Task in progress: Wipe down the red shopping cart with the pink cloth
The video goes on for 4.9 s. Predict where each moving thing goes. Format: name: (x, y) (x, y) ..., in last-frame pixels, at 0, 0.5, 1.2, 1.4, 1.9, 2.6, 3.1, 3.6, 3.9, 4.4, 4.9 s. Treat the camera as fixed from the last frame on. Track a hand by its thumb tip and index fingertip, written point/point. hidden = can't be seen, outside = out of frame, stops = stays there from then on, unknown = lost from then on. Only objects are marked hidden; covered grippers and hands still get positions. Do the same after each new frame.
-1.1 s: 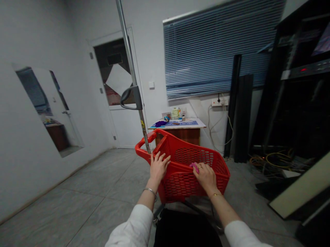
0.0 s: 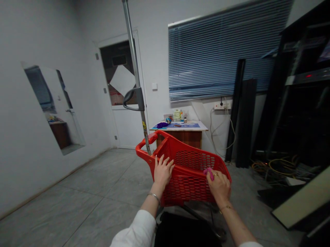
pink cloth: (209, 172) (191, 169) (186, 169) (196, 171) (185, 168) (201, 171) (200, 172) (191, 171) (198, 173) (192, 172) (207, 175)
left hand: (174, 165)/(174, 160) (175, 169)/(176, 161) (177, 171)/(176, 161) (176, 169)/(176, 160) (178, 170)/(176, 161) (177, 169)/(177, 161) (181, 171)/(181, 164) (180, 171)/(182, 164) (176, 170)/(178, 164) stops
right hand: (210, 173)/(211, 169) (191, 171)/(191, 166) (186, 169)/(186, 165) (197, 171)/(197, 167) (186, 168)/(187, 165) (201, 171)/(202, 168) (201, 173)/(202, 168) (192, 170)/(193, 167) (199, 174)/(199, 169) (193, 171)/(194, 168) (208, 177)/(207, 171)

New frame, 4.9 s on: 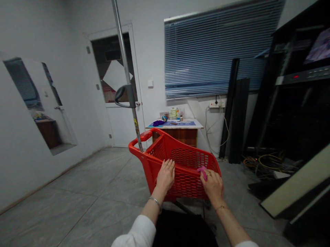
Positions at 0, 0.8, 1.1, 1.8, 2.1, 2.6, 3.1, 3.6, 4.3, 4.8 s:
pink cloth: (203, 172) (206, 171) (194, 168) (192, 167) (196, 169) (195, 168) (200, 170) (186, 168) (197, 169) (205, 170)
right hand: (204, 173)/(203, 168) (207, 173)/(207, 168) (195, 168)/(195, 166) (192, 168)/(192, 165) (196, 170)/(196, 166) (194, 168)/(195, 165) (201, 171)/(200, 166) (186, 168)/(187, 164) (197, 170)/(197, 166) (205, 172)/(205, 167)

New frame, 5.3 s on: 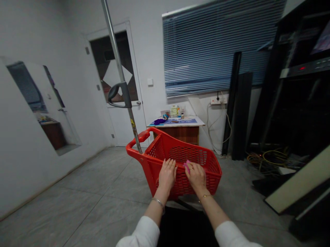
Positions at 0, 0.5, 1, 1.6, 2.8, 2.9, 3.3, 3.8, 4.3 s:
red shopping cart: (179, 165) (179, 164) (179, 164) (179, 164) (177, 166) (175, 166) (172, 166) (173, 161) (173, 163)
pink cloth: (187, 166) (206, 166) (191, 165) (193, 166) (208, 172) (205, 172) (198, 175) (177, 179) (187, 182)
left hand: (175, 166)/(177, 161) (176, 166)/(178, 161) (175, 167)/(177, 161) (177, 167)/(179, 161) (172, 166)/(173, 160) (170, 165)/(172, 160) (166, 165)/(165, 157) (173, 167)/(173, 163) (172, 170)/(173, 165)
right hand: (186, 167)/(186, 162) (206, 168)/(206, 164) (192, 168)/(190, 164) (193, 167)/(193, 164) (208, 174)/(207, 170) (205, 174)/(204, 170) (198, 175)/(198, 173) (177, 180)/(176, 176) (190, 177)/(190, 178)

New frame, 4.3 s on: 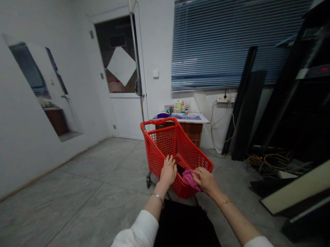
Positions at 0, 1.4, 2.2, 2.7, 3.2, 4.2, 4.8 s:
pink cloth: (190, 178) (184, 176) (185, 172) (186, 175) (179, 174) (179, 174) (183, 175)
left hand: (175, 165)/(176, 161) (170, 171)/(172, 166) (171, 171)/(174, 167) (173, 173)/(176, 168) (170, 171)/(173, 167) stops
right hand: (194, 173)/(193, 174) (187, 174)/(187, 174) (183, 168)/(186, 167) (184, 175)/(185, 167) (180, 172)/(181, 172) (182, 172)/(183, 172) (185, 173)/(186, 173)

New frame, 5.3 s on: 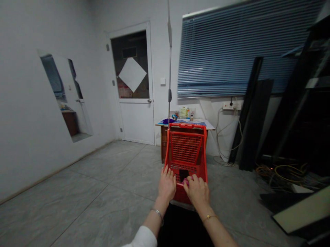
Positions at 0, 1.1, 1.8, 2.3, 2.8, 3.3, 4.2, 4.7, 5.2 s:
pink cloth: (186, 182) hidden (197, 180) (195, 180) (191, 179) (194, 179) (201, 178) (194, 178) (213, 189)
left hand: (174, 176)/(175, 172) (179, 176)/(181, 175) (184, 178)/(185, 177) (184, 178)/(185, 179) stops
right hand: (187, 181)/(189, 180) (188, 178)/(188, 179) (198, 177)/(199, 179) (198, 177)/(199, 179) (192, 178)/(193, 179) (194, 179)/(195, 178) (202, 178)/(201, 177) (195, 179)/(195, 178) (192, 179)/(192, 178)

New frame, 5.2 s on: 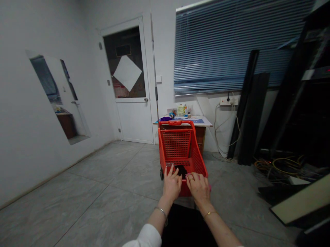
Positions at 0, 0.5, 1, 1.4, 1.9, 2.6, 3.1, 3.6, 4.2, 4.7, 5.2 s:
red shopping cart: (180, 158) (181, 158) (180, 158) (180, 158) (180, 158) (180, 158) (180, 159) (178, 159) (179, 159) (180, 158) (189, 160)
pink cloth: (209, 186) (212, 186) (196, 176) (195, 176) (192, 176) (203, 178) (198, 176) hidden hidden (186, 179) (187, 171)
left hand: (181, 177)/(183, 177) (183, 178)/(185, 179) (183, 178)/(186, 179) (183, 178)/(185, 179) (182, 178)/(185, 179) (183, 178)/(186, 180) (183, 178)/(186, 179) (177, 178)/(180, 183) (172, 176)/(174, 180) (157, 167)/(160, 169) (171, 173)/(175, 170)
right hand: (189, 177)/(188, 176) (192, 176)/(192, 176) (196, 175)/(196, 175) (196, 176)/(196, 175) (193, 177)/(192, 176) (192, 177)/(191, 175) (199, 175)/(198, 176) (195, 176)/(196, 178) (188, 176)/(192, 180) (169, 175)/(170, 177) (187, 166)/(189, 169)

